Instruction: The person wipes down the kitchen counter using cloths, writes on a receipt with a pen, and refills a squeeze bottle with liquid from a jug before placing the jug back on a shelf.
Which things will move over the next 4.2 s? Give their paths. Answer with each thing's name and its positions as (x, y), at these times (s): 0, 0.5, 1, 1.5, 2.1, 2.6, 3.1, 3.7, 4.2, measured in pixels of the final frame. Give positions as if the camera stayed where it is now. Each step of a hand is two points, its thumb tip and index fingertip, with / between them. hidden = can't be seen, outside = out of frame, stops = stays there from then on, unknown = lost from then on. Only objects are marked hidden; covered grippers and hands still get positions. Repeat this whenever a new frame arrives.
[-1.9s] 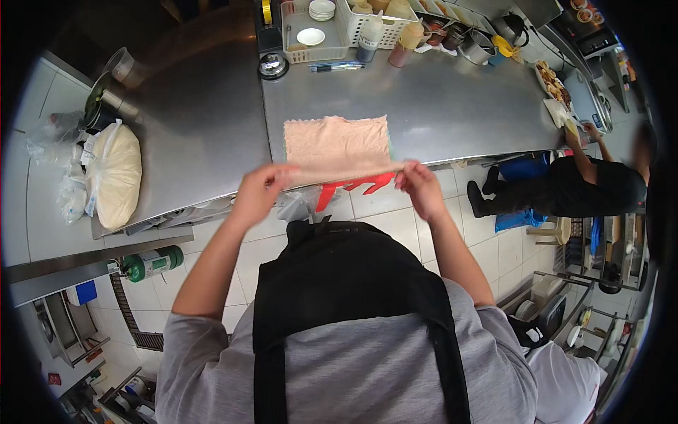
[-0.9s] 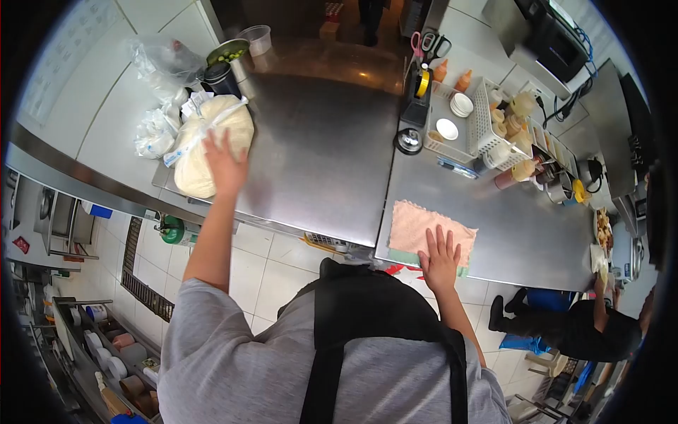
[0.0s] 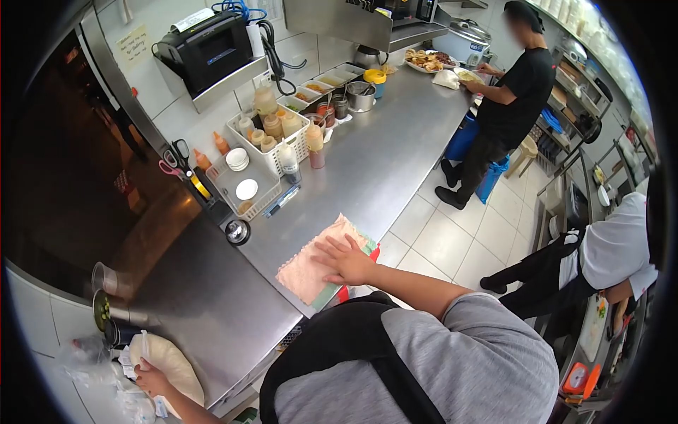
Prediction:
pink and green stacked cloths: (323, 261) (314, 260) (322, 226) stops
translucent squeeze bottle with yellow liquid: (290, 124) (290, 124) (290, 124) (288, 124) (283, 120) (235, 279) stops
white printed receipt: hidden hidden hidden (193, 20) (193, 20) (192, 21) (133, 145) (113, 280) outside
left hand: (139, 358)/(136, 371) (329, 268)/(328, 247) (350, 246)/(350, 216) (289, 118)/(294, 110) (282, 132)/(266, 108) (238, 274)/(214, 270) (111, 158)/(139, 131) (112, 318)/(108, 298) outside
right hand: (325, 279)/(313, 256) (323, 249)/(316, 226) (434, 293)/(436, 279) (433, 277)/(432, 267) (394, 168)/(388, 163) (211, 8)/outside (166, 98)/(148, 109) unknown

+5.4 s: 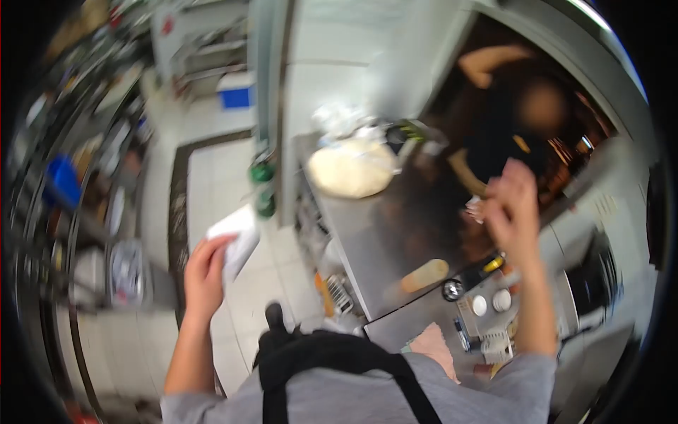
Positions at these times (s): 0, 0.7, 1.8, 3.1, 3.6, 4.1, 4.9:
white printed receipt: (235, 240) (170, 168) (54, 281) (290, 303) (394, 332) (406, 336) (396, 326)
slim ballpoint pen: hidden hidden hidden hidden hidden (460, 332) (400, 355)
left hand: (220, 250)/(231, 238) (157, 188)/(157, 154) (61, 290)/(45, 280) (284, 307)/(298, 298) (385, 338)/(399, 325) (402, 337)/(417, 318) (388, 342)/(396, 335)
right hand: (492, 205)/(495, 187) (268, 249)/(270, 235) (188, 229)/(190, 229) (463, 337)/(465, 332) (477, 294)/(476, 291) (455, 330)/(455, 326) (398, 343)/(405, 336)

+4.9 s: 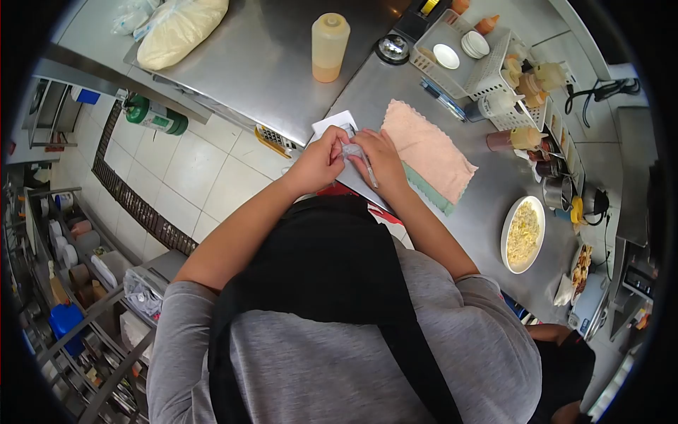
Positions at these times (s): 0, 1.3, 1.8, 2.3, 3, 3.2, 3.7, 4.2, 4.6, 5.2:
slim ballpoint pen: (369, 170) (366, 148) (364, 149) (366, 148) stops
left hand: (341, 161)/(343, 146) (326, 162)/(329, 135) (327, 164)/(328, 137) (327, 163)/(329, 136) (327, 164)/(328, 137) (325, 162)/(328, 136) stops
right hand: (355, 154)/(358, 140) (335, 141)/(349, 150) (334, 142)/(349, 152) (337, 141)/(351, 151) (338, 140)/(351, 150) (338, 141)/(352, 151) (339, 140)/(353, 150) stops

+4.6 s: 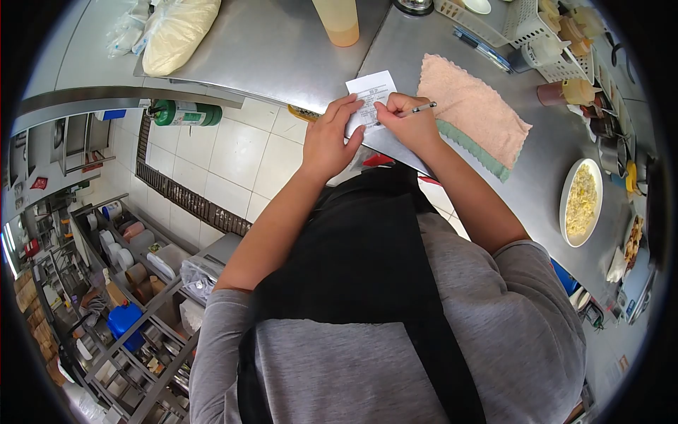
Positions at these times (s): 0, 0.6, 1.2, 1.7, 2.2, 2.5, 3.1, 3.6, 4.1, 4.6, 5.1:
slim ballpoint pen: (407, 112) (408, 112) (409, 113) (412, 113) (416, 111) (415, 112) (415, 112) (423, 104) (422, 107) (412, 108) (413, 109)
left hand: (360, 129)/(360, 105) (361, 128)/(360, 104) (361, 128)/(361, 104) (362, 131)/(361, 105) (361, 128)/(360, 104) (361, 128)/(360, 104) (361, 129)/(361, 105) (361, 131)/(374, 113) (364, 124)/(364, 114) stops
right hand: (375, 108)/(393, 117) (377, 106)/(394, 116) (379, 106)/(396, 116) (382, 103)/(398, 114) (385, 102)/(401, 114) (385, 104)/(400, 115) (385, 103)/(400, 115) (390, 96)/(407, 111) (384, 100)/(404, 114) (379, 103)/(399, 114) unknown

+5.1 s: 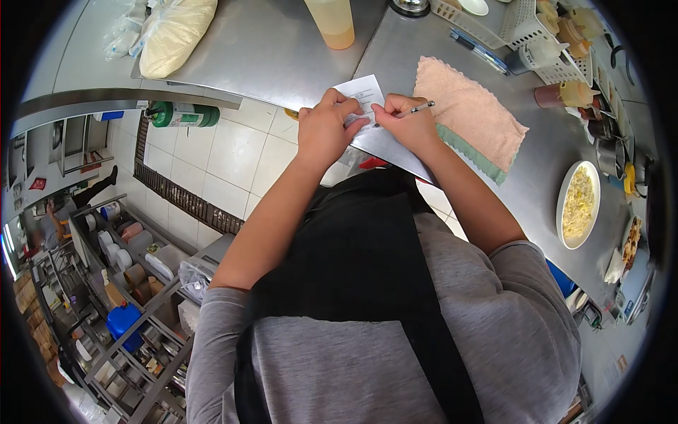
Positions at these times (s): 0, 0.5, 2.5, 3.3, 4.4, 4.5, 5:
slim ballpoint pen: (408, 112) (409, 112) (412, 113) (417, 111) (418, 111) (418, 111) (423, 110)

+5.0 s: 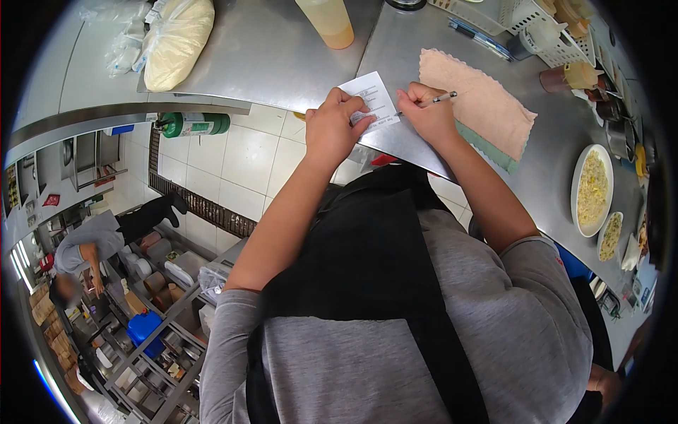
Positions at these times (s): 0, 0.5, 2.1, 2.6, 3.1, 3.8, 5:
left hand: (370, 122)/(363, 113) (371, 122)/(364, 113) (371, 121)/(362, 112) (372, 121)/(363, 113) (372, 122)/(378, 104) stops

